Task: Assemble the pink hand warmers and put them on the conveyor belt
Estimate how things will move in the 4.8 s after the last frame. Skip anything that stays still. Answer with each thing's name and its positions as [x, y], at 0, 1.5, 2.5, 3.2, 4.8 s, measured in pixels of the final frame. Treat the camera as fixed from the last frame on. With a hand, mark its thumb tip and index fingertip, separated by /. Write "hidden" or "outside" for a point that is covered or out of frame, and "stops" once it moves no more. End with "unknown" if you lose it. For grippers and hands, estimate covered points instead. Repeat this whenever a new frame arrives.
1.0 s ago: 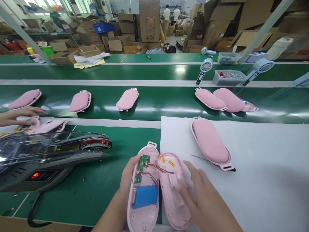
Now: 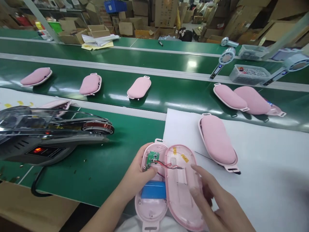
pink hand warmer: [167, 187] [165, 185] [161, 181] [160, 184] [160, 199]
black-handled screwdriver: [214, 162] [219, 206] [171, 189] [170, 187] [194, 174]
left hand: [159, 167]/[154, 145] [159, 165]/[155, 146] [156, 166]/[157, 147] [157, 168]/[157, 149] [157, 179]/[164, 167]
right hand: [199, 184]/[190, 169] [231, 223]/[222, 207] [167, 190]/[166, 185] [168, 188]/[167, 186] [176, 211]/[178, 201]

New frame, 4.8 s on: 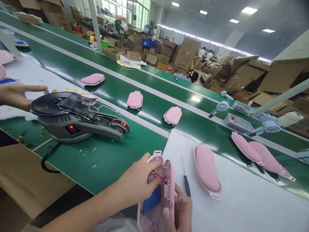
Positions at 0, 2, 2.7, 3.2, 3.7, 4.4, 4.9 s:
pink hand warmer: [156, 195] [171, 203] [178, 200] [192, 230] [166, 181] [159, 175] [155, 176]
left hand: [158, 177]/[165, 171] [180, 205]/[178, 169] [182, 176]/[180, 148] outside/[192, 167] [147, 185]/[161, 170] [149, 171]/[156, 169] [144, 175]/[152, 169]
right hand: [168, 207]/[170, 203] [264, 223]/[232, 196] [214, 165]/[190, 168] [223, 174]/[198, 199] [199, 181]/[197, 169] [170, 184]/[167, 175] [160, 184]/[161, 173]

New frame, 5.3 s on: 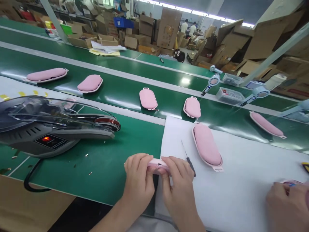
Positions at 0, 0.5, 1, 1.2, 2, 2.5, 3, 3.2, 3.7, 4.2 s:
pink hand warmer: [158, 166] [158, 168] [158, 167] [157, 170] [159, 166] [161, 160] [161, 168] [161, 177] [148, 157] [154, 179]
black-handled screwdriver: [188, 159] [188, 159] [188, 159] [188, 159] [188, 159] [188, 159] [188, 159] [188, 159] [193, 162] [173, 165]
left hand: [149, 164]/[154, 159] [145, 166]/[151, 163] [148, 170]/[151, 157] [149, 173]/[148, 156] [148, 171]/[155, 166] [151, 160]/[158, 159] [151, 173]/[154, 167] [160, 199]/[164, 167] [141, 133]/[149, 140] [166, 164]/[146, 139]
right hand: [165, 166]/[162, 159] [172, 171]/[165, 164] [167, 173]/[166, 161] [166, 179]/[164, 169] [167, 173]/[164, 164] [169, 164]/[164, 156] [179, 173]/[172, 163] [175, 167]/[167, 164] [193, 166]/[190, 165] [162, 179]/[155, 166]

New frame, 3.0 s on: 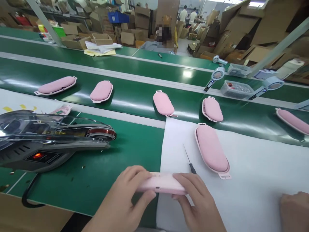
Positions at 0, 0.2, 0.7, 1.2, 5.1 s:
pink hand warmer: [160, 184] [158, 201] [145, 172] [151, 200] [149, 208]
black-handled screwdriver: [190, 164] [190, 164] [195, 171] [171, 180] outside
left hand: [149, 191]/[152, 183] [158, 230]/[162, 186] [137, 146]/[147, 151] [163, 187]/[144, 149] [160, 196]/[139, 161]
right hand: [180, 189]/[172, 179] [174, 189]/[164, 187] [196, 178]/[193, 176] [160, 201]/[153, 184] outside

